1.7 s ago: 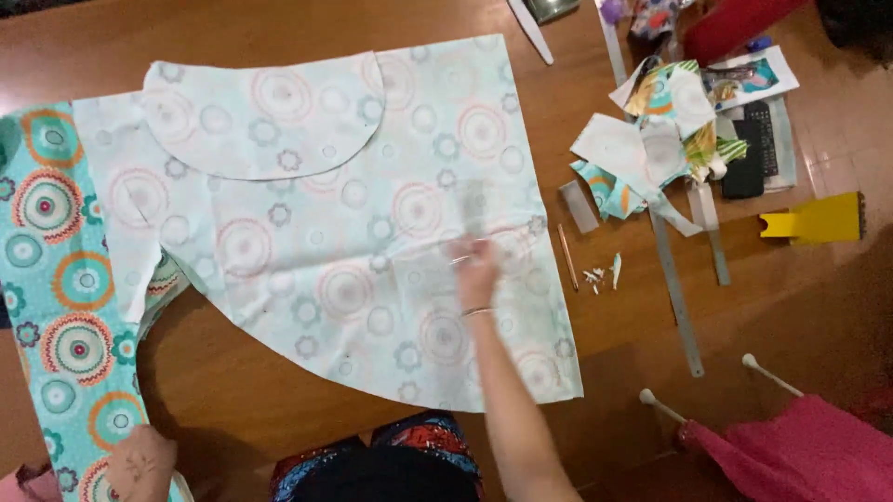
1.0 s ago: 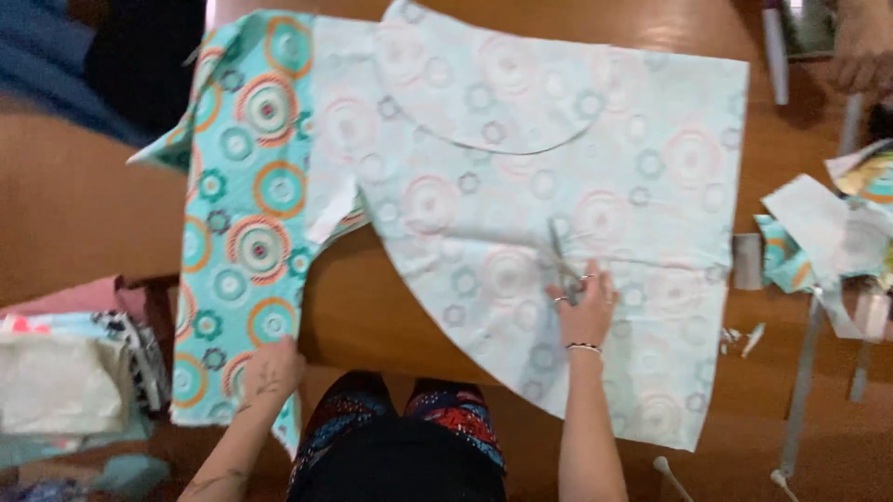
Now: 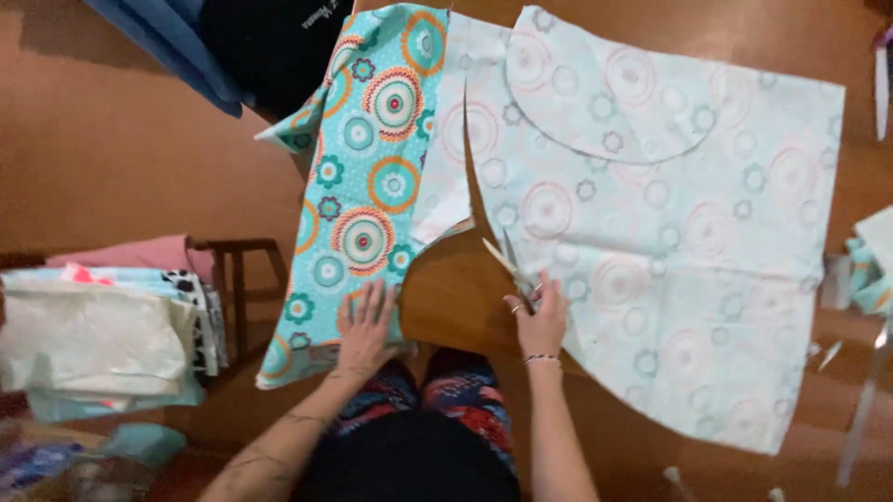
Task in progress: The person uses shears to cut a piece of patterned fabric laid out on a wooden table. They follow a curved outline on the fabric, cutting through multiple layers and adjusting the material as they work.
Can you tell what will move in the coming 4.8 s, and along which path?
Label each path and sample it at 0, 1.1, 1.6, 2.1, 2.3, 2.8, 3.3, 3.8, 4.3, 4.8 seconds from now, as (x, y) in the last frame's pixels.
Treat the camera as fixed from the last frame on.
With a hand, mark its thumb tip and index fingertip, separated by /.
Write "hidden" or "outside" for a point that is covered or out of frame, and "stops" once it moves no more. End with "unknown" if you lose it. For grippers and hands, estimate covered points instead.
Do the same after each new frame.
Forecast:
metal shears: (515, 273) (586, 225) (492, 167) (524, 193) (504, 205) (469, 182) (461, 140) (465, 129) (465, 126) (466, 119)
turquoise patterned fabric: (360, 202) (376, 178) (380, 171) stops
left hand: (395, 354)/(394, 291) (395, 288)/(403, 201) (455, 162)/(450, 117) (455, 224)/(450, 190) (438, 216)/(438, 205) (420, 185)/(428, 181) (433, 149)/(434, 144) (463, 40)/(457, 35) (458, 31)/(459, 35) (455, 25)/(459, 30)
right hand: (502, 301)/(534, 297) (558, 250)/(587, 255) (469, 191)/(484, 198) (498, 210)/(509, 220) (483, 223)/(493, 230) (463, 196)/(467, 208) (448, 146)/(455, 166) (445, 137)/(461, 160) (447, 136)/(463, 157) (447, 129)/(464, 151)

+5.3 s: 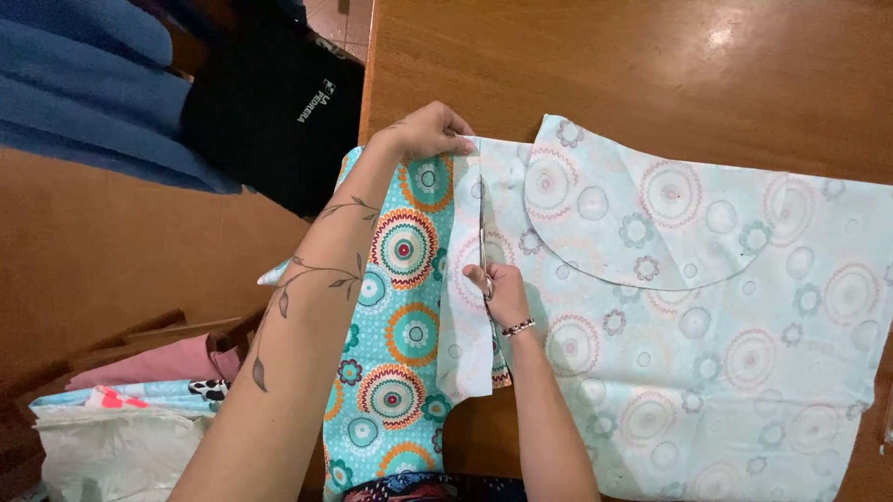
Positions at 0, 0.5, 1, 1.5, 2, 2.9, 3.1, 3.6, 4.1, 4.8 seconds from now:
metal shears: (484, 251) (483, 240) (483, 231) (480, 226) (482, 214) (479, 209) (475, 211) (477, 209) (481, 207) (494, 300)
left hand: (472, 149)/(477, 146) (473, 150)/(477, 144) (473, 149)/(478, 144) (474, 150)/(479, 144) (475, 153)/(479, 148) (478, 150)/(480, 146) (470, 150)/(473, 144) (474, 151)/(477, 144) (475, 152)/(480, 146) (477, 188)/(486, 159)
right hand: (462, 266)/(485, 292) (463, 256)/(485, 284) (463, 240)/(479, 271) (458, 238)/(477, 269) (463, 233)/(473, 255) (454, 226)/(466, 255) (457, 226)/(467, 253) (456, 223)/(474, 250) (456, 222)/(482, 253) (487, 309)/(503, 324)

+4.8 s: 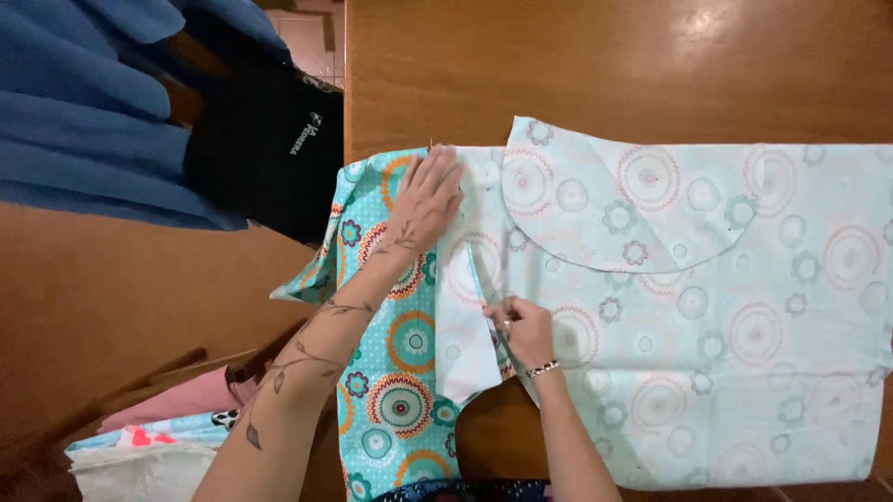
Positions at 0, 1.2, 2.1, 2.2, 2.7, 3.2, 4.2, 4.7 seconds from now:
metal shears: (491, 300) (527, 331) (474, 260) (471, 260) (478, 267) (477, 266) (475, 265) (472, 246)
left hand: (459, 192)/(463, 164) (469, 303)/(439, 261) (447, 284)/(424, 257) (436, 252)/(421, 232) (466, 175)/(446, 173) (451, 170)/(450, 160) stops
right hand: (485, 308)/(503, 322) (506, 357)/(526, 373) (464, 267)/(469, 290) (460, 266)/(469, 292) (470, 280)/(475, 299) (467, 281)/(466, 291) (466, 278)/(469, 296) (459, 260)/(462, 277)

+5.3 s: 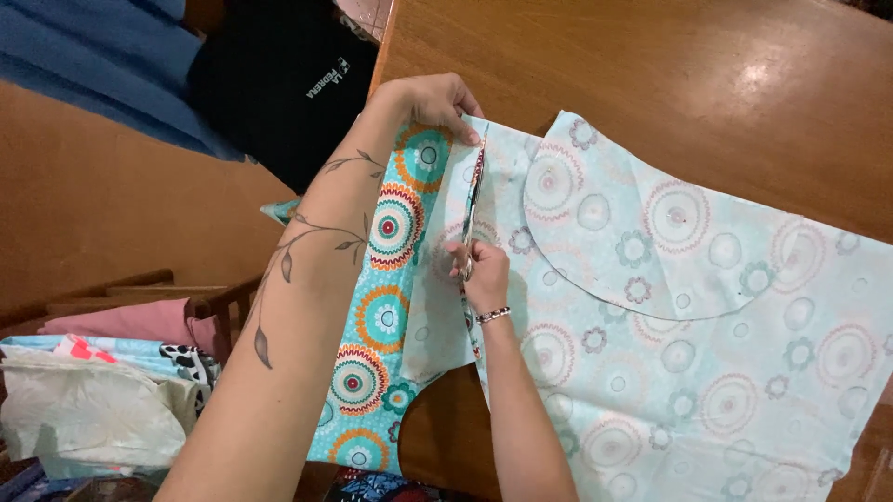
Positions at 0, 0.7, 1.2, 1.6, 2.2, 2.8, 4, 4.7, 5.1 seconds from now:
metal shears: (467, 231) (479, 203) (476, 195) (475, 191) (480, 170) (527, 217) (565, 243) (560, 258) (560, 258)
pale fabric offcut strip: (440, 282) (437, 281) (438, 281) (437, 280) (437, 282) (437, 285) (564, 341) (590, 354) outside
left hand: (477, 145)/(480, 137) (476, 144)/(485, 126) (476, 144)/(485, 115) (477, 145)/(486, 116) (476, 144)/(485, 110) (479, 144)/(478, 122) (636, 204)/(631, 181) (531, 351)/(536, 328) (485, 347)/(446, 297)
right hand: (452, 240)/(448, 257) (463, 212)/(457, 238) (459, 205)/(452, 213) (458, 202)/(451, 211) (458, 177)/(482, 214) (493, 227)/(509, 246) (594, 296)/(610, 293) (614, 362)/(619, 368) outside

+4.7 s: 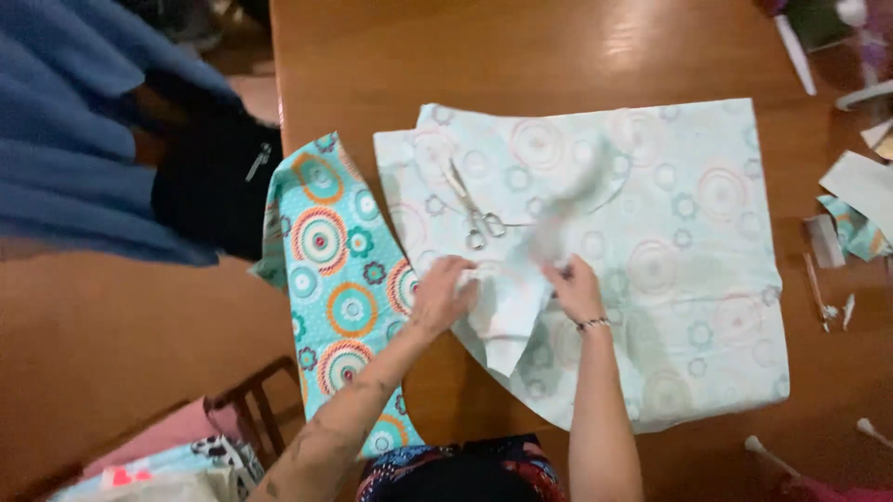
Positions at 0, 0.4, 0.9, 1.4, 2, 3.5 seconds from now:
turquoise patterned fabric: (335, 286) (339, 281) (340, 268) (327, 316) (332, 315) (477, 272)
pale fabric offcut strip: (527, 272) (801, 237) outside (864, 202) stops
left hand: (475, 284)/(471, 265) (442, 299)/(394, 270) (436, 292)/(387, 267) (360, 295)/(358, 296) (465, 357)/(449, 317) (372, 86)/(372, 94)
right hand: (546, 269)/(554, 274) (787, 242)/(799, 250) outside/(881, 228) (517, 254)/(513, 251) (441, 254)/(476, 228) (640, 135)/(640, 133)

